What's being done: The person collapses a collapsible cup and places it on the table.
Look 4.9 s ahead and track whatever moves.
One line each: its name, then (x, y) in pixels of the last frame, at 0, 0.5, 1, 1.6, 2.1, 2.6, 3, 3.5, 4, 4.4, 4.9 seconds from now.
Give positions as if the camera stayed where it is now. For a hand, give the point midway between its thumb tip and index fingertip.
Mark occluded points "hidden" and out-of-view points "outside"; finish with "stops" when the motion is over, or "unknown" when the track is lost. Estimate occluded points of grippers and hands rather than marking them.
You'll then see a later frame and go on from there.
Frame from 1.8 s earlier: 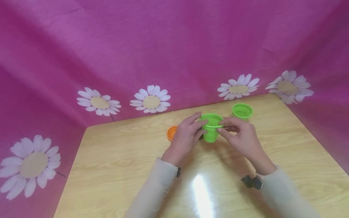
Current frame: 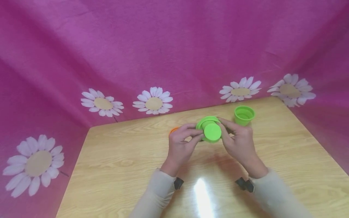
green collapsible cup: (210, 129) (204, 123) (208, 125) (207, 124) (206, 125) (205, 123) (206, 124) (204, 127) (206, 126) stops
left hand: (205, 133) (198, 124) (204, 130) (200, 126) (199, 125) (200, 122) (203, 125) (200, 126) (198, 125) (196, 120) (197, 123)
right hand: (218, 121) (212, 131) (212, 130) (219, 122) (216, 123) (215, 121) (213, 124) (211, 124) (218, 122) stops

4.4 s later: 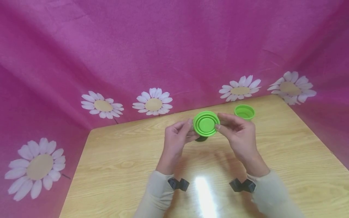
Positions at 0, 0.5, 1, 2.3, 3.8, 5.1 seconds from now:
green collapsible cup: (206, 124) (206, 124) (209, 122) (220, 123) (224, 130) (227, 134)
left hand: (196, 121) (197, 123) (201, 123) (217, 126) (223, 124) (237, 115)
right hand: (218, 121) (216, 120) (216, 120) (224, 124) (239, 126) (246, 115)

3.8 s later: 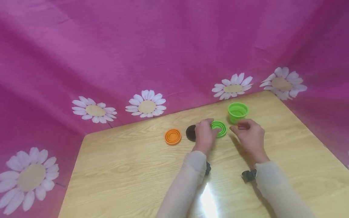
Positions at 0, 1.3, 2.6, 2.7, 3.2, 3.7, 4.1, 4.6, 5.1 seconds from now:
green collapsible cup: (238, 113) (234, 113) (203, 133) (203, 134) (206, 140) (209, 130) (208, 128) (199, 124) (200, 123)
left hand: (218, 123) (230, 113) (199, 132) (199, 132) (200, 131) (203, 138) (202, 135) (195, 125) (198, 126)
right hand: (233, 124) (239, 113) (209, 130) (209, 131) (210, 128) (215, 121) (214, 120) (211, 129) (207, 129)

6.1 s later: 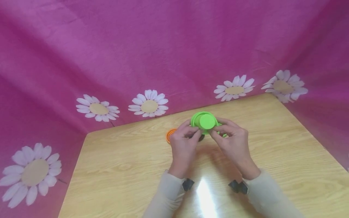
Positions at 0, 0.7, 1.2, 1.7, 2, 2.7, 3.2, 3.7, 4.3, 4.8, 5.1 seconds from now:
green collapsible cup: (205, 122) (205, 124) (204, 125) (203, 123) (203, 125) (205, 127) (204, 126) (204, 125) (207, 123) (217, 121) (225, 118)
left hand: (203, 128) (197, 123) (198, 124) (197, 123) (197, 125) (202, 127) (199, 126) (194, 122) (199, 123) (212, 123) (219, 120)
right hand: (211, 128) (215, 121) (217, 120) (215, 120) (209, 124) (211, 126) (210, 124) (215, 121) (216, 120) (223, 121) (229, 120)

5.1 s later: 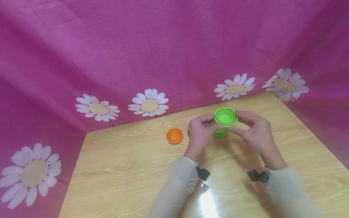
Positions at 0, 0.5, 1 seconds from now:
green collapsible cup: (226, 117) (237, 116) (240, 121)
left hand: (220, 120) (233, 119) (235, 123)
right hand: (230, 119) (243, 119) (245, 122)

